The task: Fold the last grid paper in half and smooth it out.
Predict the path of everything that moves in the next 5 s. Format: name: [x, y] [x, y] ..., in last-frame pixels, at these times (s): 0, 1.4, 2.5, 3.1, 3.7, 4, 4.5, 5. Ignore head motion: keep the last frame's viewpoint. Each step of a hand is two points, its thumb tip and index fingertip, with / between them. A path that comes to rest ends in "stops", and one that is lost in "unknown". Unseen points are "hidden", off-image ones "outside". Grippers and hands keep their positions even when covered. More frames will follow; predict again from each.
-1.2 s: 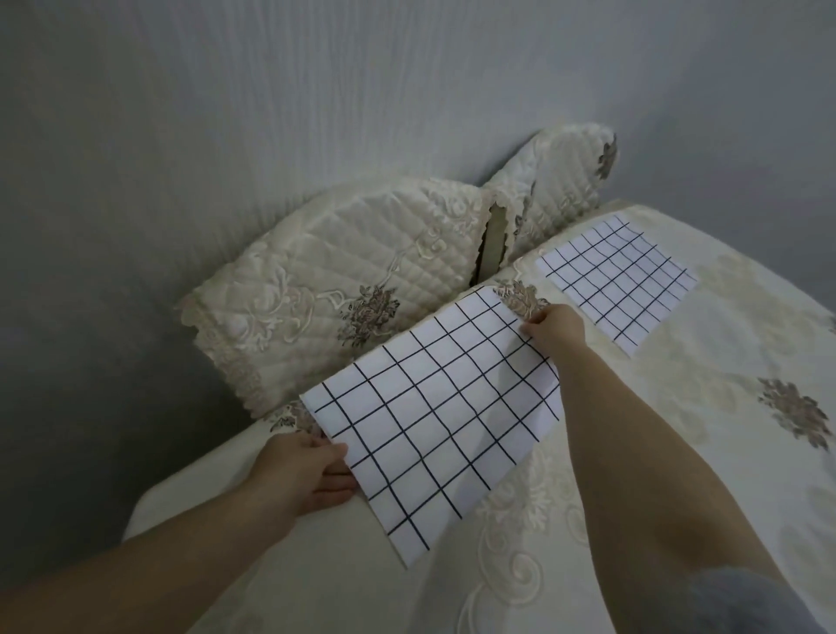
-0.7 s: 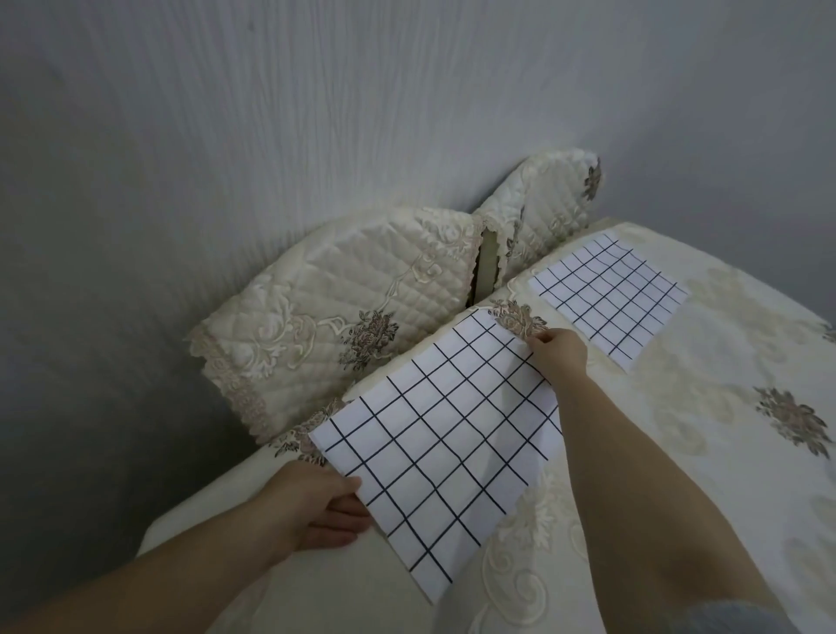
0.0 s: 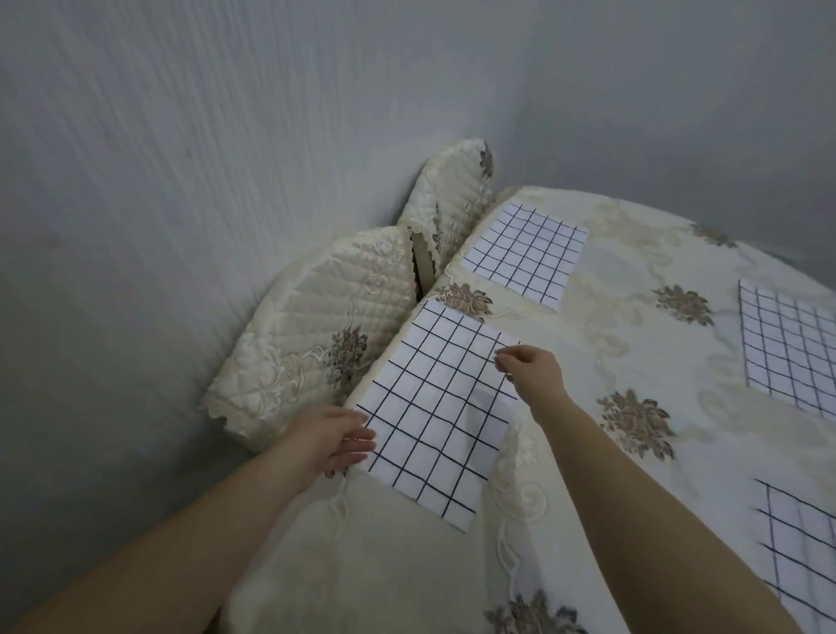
white paper with black grid: [438, 400] [436, 401] [436, 426] stops
left hand: [363, 421]/[367, 423] [346, 424]/[338, 420] [330, 442]/[330, 445] [421, 480]/[435, 438] [415, 406]/[418, 372] [448, 382]/[450, 349] [469, 370]/[477, 342] [434, 359]/[433, 324]
right hand: [501, 356]/[494, 356] [471, 507]/[467, 520] [471, 537]/[474, 565] [425, 471]/[442, 436] [473, 434]/[494, 418] [491, 381]/[502, 366] [470, 374]/[484, 343] [488, 386]/[521, 360]

